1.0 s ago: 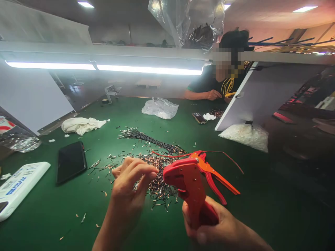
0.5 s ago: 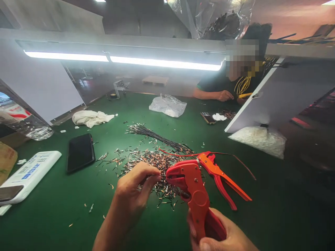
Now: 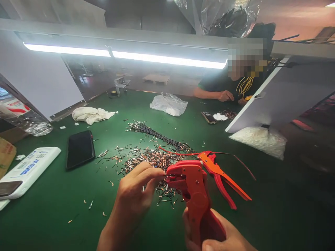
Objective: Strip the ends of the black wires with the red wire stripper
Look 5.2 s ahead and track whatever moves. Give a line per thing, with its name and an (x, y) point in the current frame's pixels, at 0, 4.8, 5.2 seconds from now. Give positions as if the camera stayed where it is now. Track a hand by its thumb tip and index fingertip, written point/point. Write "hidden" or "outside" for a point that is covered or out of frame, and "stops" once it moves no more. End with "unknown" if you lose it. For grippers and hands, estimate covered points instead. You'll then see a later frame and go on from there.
black wire with blue connector: (165, 176) (163, 182) (164, 181)
left hand: (157, 175)/(166, 178) (156, 183)/(162, 187) (156, 181)/(164, 188)
right hand: outside/(195, 244) (197, 238)/(196, 245) outside/(190, 250)

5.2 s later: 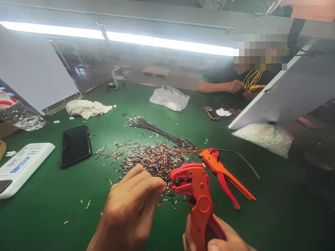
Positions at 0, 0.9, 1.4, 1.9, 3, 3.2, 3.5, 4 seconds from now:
red and orange wire stripper: (203, 204) (205, 203) (199, 194) (203, 198) (211, 193) (201, 193) (202, 188) (193, 189)
black wire with blue connector: (167, 185) (172, 184) (168, 177) hidden hidden hidden hidden hidden
left hand: (158, 185)/(167, 193) (162, 189)/(172, 191) (157, 180)/(165, 182) (174, 192)/(182, 195) (196, 229)/(189, 189) (195, 236)/(195, 208) (181, 221)/(186, 212) (172, 207)/(178, 192)
right hand: outside (203, 249)/outside (208, 237)/(190, 241) outside outside/(188, 221) (209, 247)/(183, 222) (205, 244)/(177, 201) (186, 213)/(177, 198)

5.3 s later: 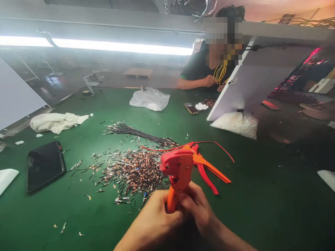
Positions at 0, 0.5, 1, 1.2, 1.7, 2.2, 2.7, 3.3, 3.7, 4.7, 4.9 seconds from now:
red and orange wire stripper: (179, 181) (176, 193) (182, 176) (186, 181) (190, 180) (190, 181) (194, 186) (183, 179) (183, 182) (179, 192) (178, 192)
black wire with blue connector: (147, 193) (147, 191) (148, 190) hidden hidden hidden hidden hidden hidden (113, 194) (113, 195)
left hand: (187, 210)/(184, 215) (201, 225)/(193, 224) (167, 181)/(174, 198) (162, 185)/(170, 195) (156, 180)/(155, 169) (175, 176)/(177, 166) (178, 175)/(177, 183) (149, 177)/(157, 168) (148, 182)/(155, 169) (158, 187)/(166, 189) (156, 187)/(165, 185)
right hand: (179, 194)/(173, 196) (179, 197)/(170, 224) (179, 188)/(167, 187) (177, 193)/(168, 193) (181, 197)/(170, 194) (185, 208)/(173, 194) (194, 221)/(178, 206) (182, 226)/(173, 198) (187, 224)/(173, 201) (192, 250)/(164, 201) outside/(159, 201)

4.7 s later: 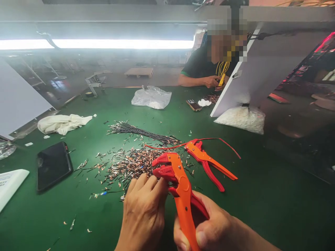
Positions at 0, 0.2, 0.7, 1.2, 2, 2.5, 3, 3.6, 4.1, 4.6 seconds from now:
red and orange wire stripper: (183, 190) (182, 189) (183, 189) (184, 190) (189, 169) (188, 167) (192, 164) (181, 171) (176, 172) (174, 185)
black wire with blue connector: (117, 192) (118, 193) (119, 196) (121, 196) hidden hidden (174, 181) (163, 181) (149, 175) (129, 175)
left hand: (162, 185)/(170, 187) (160, 185)/(169, 183) (164, 189)/(176, 186) (161, 188)/(170, 191) (155, 183)/(165, 177) (169, 187)/(176, 190) (173, 186)/(173, 190) (168, 180)/(172, 189) (159, 174)/(160, 180) (137, 175)/(140, 174)
right hand: (198, 248)/(168, 199) outside/(163, 199) (189, 239)/(177, 220) (183, 223)/(177, 228) (184, 182)/(177, 183) (178, 185)/(177, 182) (181, 184)/(181, 173) (170, 196)/(171, 187) (166, 198)/(166, 186) (164, 214)/(159, 196)

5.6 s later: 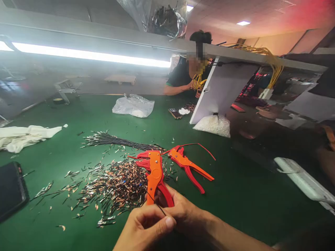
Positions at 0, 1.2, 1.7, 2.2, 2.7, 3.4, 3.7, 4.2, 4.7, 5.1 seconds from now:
red and orange wire stripper: (155, 176) (161, 182) (163, 176) (157, 191) (163, 190) (164, 200) (163, 199) (167, 202) (169, 200) (168, 199)
black wire with blue connector: (161, 210) hidden (121, 178) (110, 186) (99, 193) (107, 192) (114, 189) (111, 192) (123, 192) (131, 192)
right hand: (153, 221)/(146, 196) (158, 232)/(146, 194) (165, 199)/(151, 192) (156, 224)/(150, 211) (159, 228)/(149, 211) outside/(149, 220) outside/(148, 223) (157, 249)/(157, 231) (161, 239)/(166, 237) (163, 236)/(166, 241)

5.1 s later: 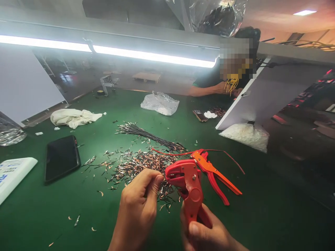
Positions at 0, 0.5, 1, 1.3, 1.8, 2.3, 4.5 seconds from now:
red and orange wire stripper: (194, 196) (191, 197) (194, 204) (193, 204) (189, 204) (187, 202) hidden
black wire with blue connector: (163, 179) (161, 179) (158, 188) (157, 187) (157, 187) (156, 185) (153, 191)
left hand: (161, 177)/(166, 187) (158, 183)/(165, 186) (151, 188)/(162, 193) (150, 187)/(159, 190) (150, 188)/(158, 192) (145, 190)/(154, 189) (143, 192)/(153, 201)
right hand: (190, 227)/(188, 234) (192, 234)/(182, 237) (194, 246)/(191, 249) (188, 231)/(190, 240) (191, 240)/(183, 250) (191, 242)/(182, 250) unknown

